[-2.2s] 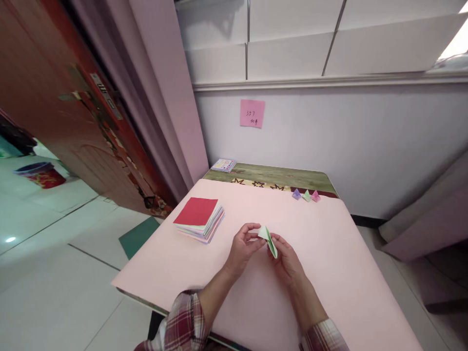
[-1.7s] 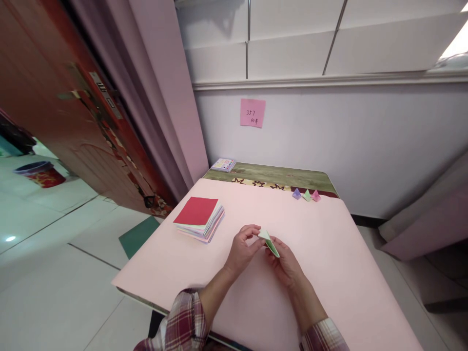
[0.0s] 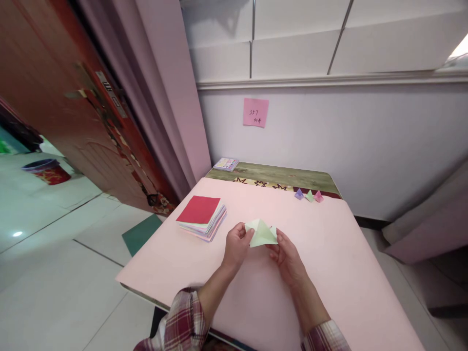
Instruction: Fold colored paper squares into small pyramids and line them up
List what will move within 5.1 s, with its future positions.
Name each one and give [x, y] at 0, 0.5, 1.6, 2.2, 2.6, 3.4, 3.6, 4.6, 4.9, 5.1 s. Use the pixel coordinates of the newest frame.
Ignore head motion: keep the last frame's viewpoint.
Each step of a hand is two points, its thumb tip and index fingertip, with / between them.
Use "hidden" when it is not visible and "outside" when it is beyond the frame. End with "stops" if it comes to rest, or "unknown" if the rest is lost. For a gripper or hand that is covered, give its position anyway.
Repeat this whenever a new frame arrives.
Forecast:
light green paper square: [262, 233] [265, 235] [269, 236] [270, 238] [270, 237] [266, 247] [264, 246] [267, 242] stops
left hand: [256, 229]/[252, 234] [256, 232]/[253, 229] [257, 235]/[260, 235] [267, 247]/[268, 239] [273, 246]/[269, 243] [268, 240]/[264, 243] [268, 241]/[265, 246] [267, 242]/[267, 239] [271, 242]/[266, 242] [272, 244]/[267, 243]
right hand: [279, 236]/[274, 228] [272, 241]/[278, 225] [278, 236]/[270, 230] [275, 238]/[274, 229] [273, 239]/[274, 231] [271, 240]/[272, 248] [270, 241]/[270, 246] [273, 238]/[273, 242] [272, 238]/[271, 242] [270, 239]/[268, 242]

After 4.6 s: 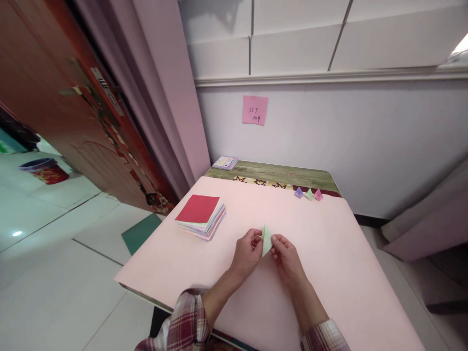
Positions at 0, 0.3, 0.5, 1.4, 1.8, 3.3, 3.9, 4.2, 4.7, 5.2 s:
light green paper square: [266, 241] [266, 241] [266, 241] [273, 242] [270, 241] [265, 243] [259, 248] [260, 248] [259, 239] [261, 236]
left hand: [267, 241]/[266, 238] [270, 242]/[265, 241] [271, 243]/[266, 242] [269, 236]/[272, 244] [274, 244]/[270, 243] [266, 245]/[270, 246] [267, 244]/[267, 237] [267, 242]/[263, 241] [258, 236]/[255, 236] [263, 240]/[258, 230]
right hand: [273, 237]/[272, 240] [271, 237]/[271, 241] [269, 238]/[267, 241] [272, 237]/[271, 245] [275, 235]/[272, 243] [271, 247]/[267, 230] [265, 247]/[268, 242] [265, 246]/[266, 234] [268, 241]/[269, 242] [270, 239]/[270, 234]

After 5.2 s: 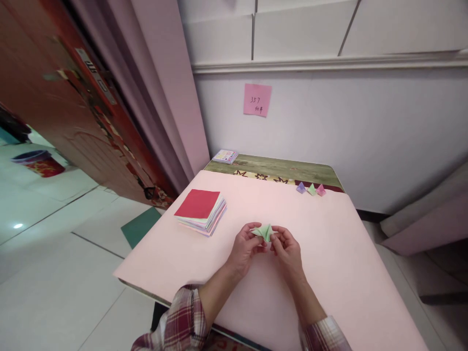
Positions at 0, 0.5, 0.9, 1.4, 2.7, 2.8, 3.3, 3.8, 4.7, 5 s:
left hand: [266, 238]/[260, 226] [257, 229]/[250, 227] [259, 232]/[252, 233] [264, 233]/[257, 234] [271, 248]/[266, 225] [271, 247]/[266, 224] [267, 245]/[267, 233] [260, 237]/[259, 239] [256, 237]/[255, 238] [265, 239]/[263, 233]
right hand: [272, 236]/[271, 230] [264, 245]/[269, 228] [266, 242]/[269, 238] [271, 237]/[283, 223] [275, 233]/[274, 230] [275, 233]/[273, 232] [272, 234]/[268, 236] [272, 235]/[269, 233] [273, 236]/[272, 238] [271, 236]/[272, 233]

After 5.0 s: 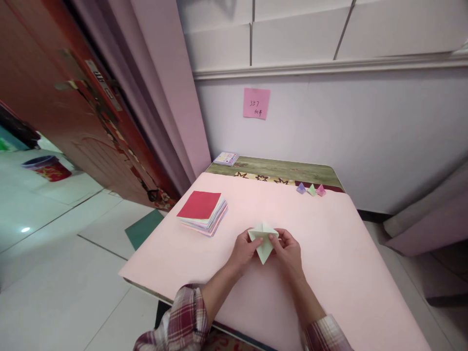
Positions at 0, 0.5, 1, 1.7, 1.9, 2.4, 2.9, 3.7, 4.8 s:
light green paper square: [263, 240] [259, 235] [262, 238] [269, 229] [276, 233] [273, 233] [268, 236] stops
left hand: [265, 238]/[263, 233] [252, 226]/[254, 226] [257, 233]/[254, 226] [247, 215]/[251, 208] [260, 237]/[268, 234] [263, 240]/[276, 240] [256, 245]/[264, 246] [261, 245]/[268, 224] [260, 222]/[255, 224]
right hand: [271, 236]/[272, 233] [270, 236]/[271, 241] [276, 234]/[274, 232] [287, 246]/[277, 240] [294, 244]/[290, 238] [291, 246]/[280, 233] [283, 254]/[274, 239] [276, 244]/[279, 242] [288, 230]/[289, 238]

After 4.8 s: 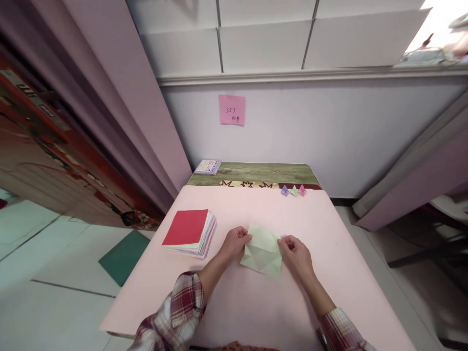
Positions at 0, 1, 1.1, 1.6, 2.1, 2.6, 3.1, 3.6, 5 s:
light green paper square: [263, 250] [263, 250] [265, 249] [262, 241] [264, 242] [258, 243] [263, 241] [265, 236] [263, 242]
left hand: [253, 236]/[249, 239] [251, 245]/[251, 245] [252, 243]/[250, 243] [251, 233]/[251, 233] [256, 239]/[255, 236] [255, 234]/[252, 231] [254, 229]/[257, 230] [266, 241]/[265, 242] [261, 238]/[261, 236]
right hand: [280, 240]/[282, 247] [278, 248]/[278, 248] [278, 245]/[279, 249] [277, 238]/[278, 243] [279, 238]/[278, 239] [272, 241]/[271, 239] [270, 246]/[270, 251] [278, 243]/[274, 245] [278, 249]/[274, 241]

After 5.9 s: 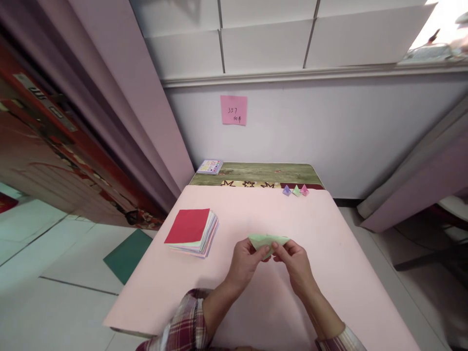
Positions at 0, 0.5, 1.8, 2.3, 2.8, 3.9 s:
light green paper square: [268, 243] [267, 244] [267, 255] [266, 246] [264, 244] [261, 245]
left hand: [271, 247]/[270, 245] [265, 242]/[264, 243] [259, 235]/[258, 240] [267, 243]/[266, 243] [258, 236]/[263, 240] [261, 241]/[263, 243]
right hand: [275, 243]/[273, 245] [272, 249]/[274, 249] [271, 249]/[274, 257] [270, 247]/[271, 245] [284, 238]/[272, 250] [269, 251]/[265, 255]

